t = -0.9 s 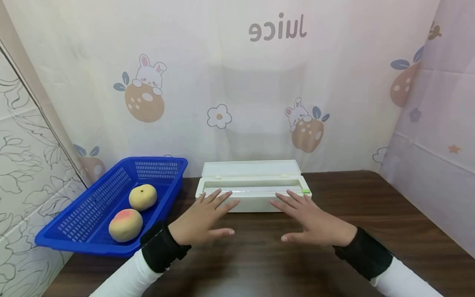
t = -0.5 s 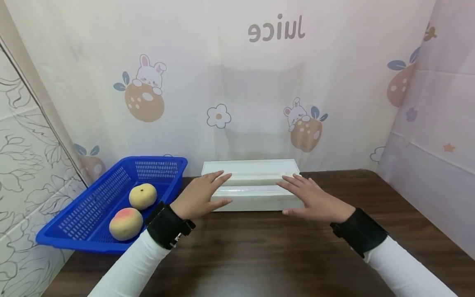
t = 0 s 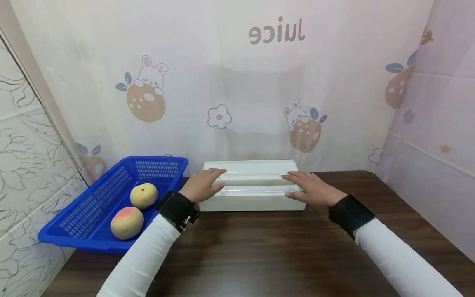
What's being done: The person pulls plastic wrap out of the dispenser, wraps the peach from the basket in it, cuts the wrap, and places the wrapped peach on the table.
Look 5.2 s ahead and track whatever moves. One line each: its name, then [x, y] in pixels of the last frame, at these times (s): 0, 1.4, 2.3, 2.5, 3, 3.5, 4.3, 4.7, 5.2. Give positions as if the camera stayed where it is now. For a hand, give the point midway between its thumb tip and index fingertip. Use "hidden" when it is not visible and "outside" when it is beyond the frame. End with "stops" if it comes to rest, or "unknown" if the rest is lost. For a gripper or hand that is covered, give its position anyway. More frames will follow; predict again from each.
clear plastic wrap: [254, 191] [252, 189] [252, 188] [251, 186] [252, 183] [252, 179] [252, 173] [251, 171] [250, 166]
left hand: [232, 179] [223, 188] [223, 181] [222, 182] [221, 180] [222, 174] [222, 162] [219, 156] [216, 149]
right hand: [293, 187] [297, 194] [296, 190] [296, 186] [294, 177] [294, 170] [298, 160] [298, 155] [298, 147]

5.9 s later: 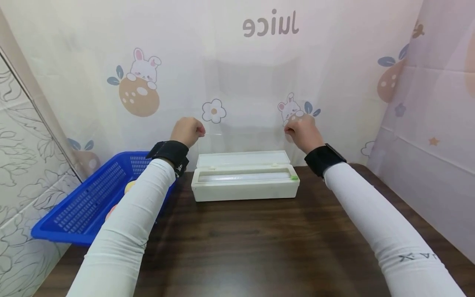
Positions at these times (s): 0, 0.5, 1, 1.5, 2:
clear plastic wrap: [246, 157] [245, 152] [245, 148] [243, 144] [243, 140]
left hand: [210, 132] [207, 124] [206, 116] [202, 107] [200, 99]
right hand: [295, 129] [294, 123] [295, 114] [295, 105] [297, 96]

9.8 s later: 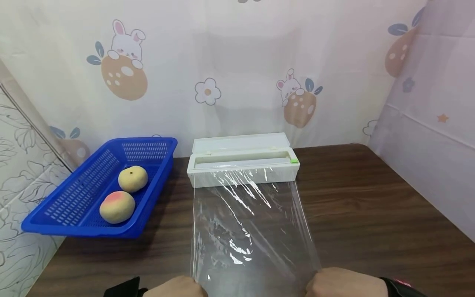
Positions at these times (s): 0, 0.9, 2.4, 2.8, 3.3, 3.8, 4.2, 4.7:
yellow peach with pink blush: [117, 207] [117, 207] [117, 207] [117, 207] [118, 209] [117, 205] [112, 194] [120, 181]

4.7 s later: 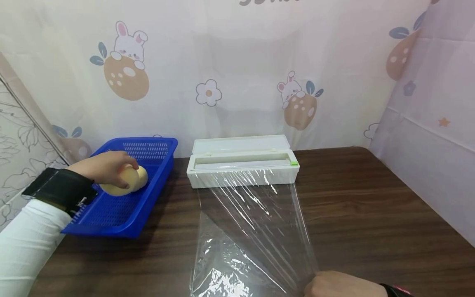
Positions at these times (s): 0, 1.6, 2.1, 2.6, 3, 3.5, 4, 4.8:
yellow peach with pink blush: [119, 180] [197, 197] [218, 214] [239, 237] [246, 256] [246, 264] [248, 263] [246, 259]
left hand: [139, 181] [211, 203] [231, 223] [249, 247] [254, 268] [255, 279] [259, 277] [253, 270]

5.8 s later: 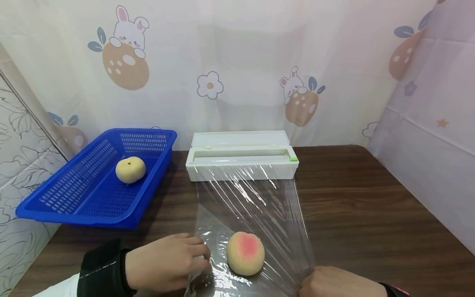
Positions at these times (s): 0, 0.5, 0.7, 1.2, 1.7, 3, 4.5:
clear plastic wrap: [250, 229] [250, 229] [250, 228] [249, 225] [247, 221] stops
left hand: [206, 280] [205, 296] [203, 296] [199, 281] [194, 258] [201, 254] [248, 254]
right hand: outside outside outside outside [320, 277] [306, 260] [263, 253]

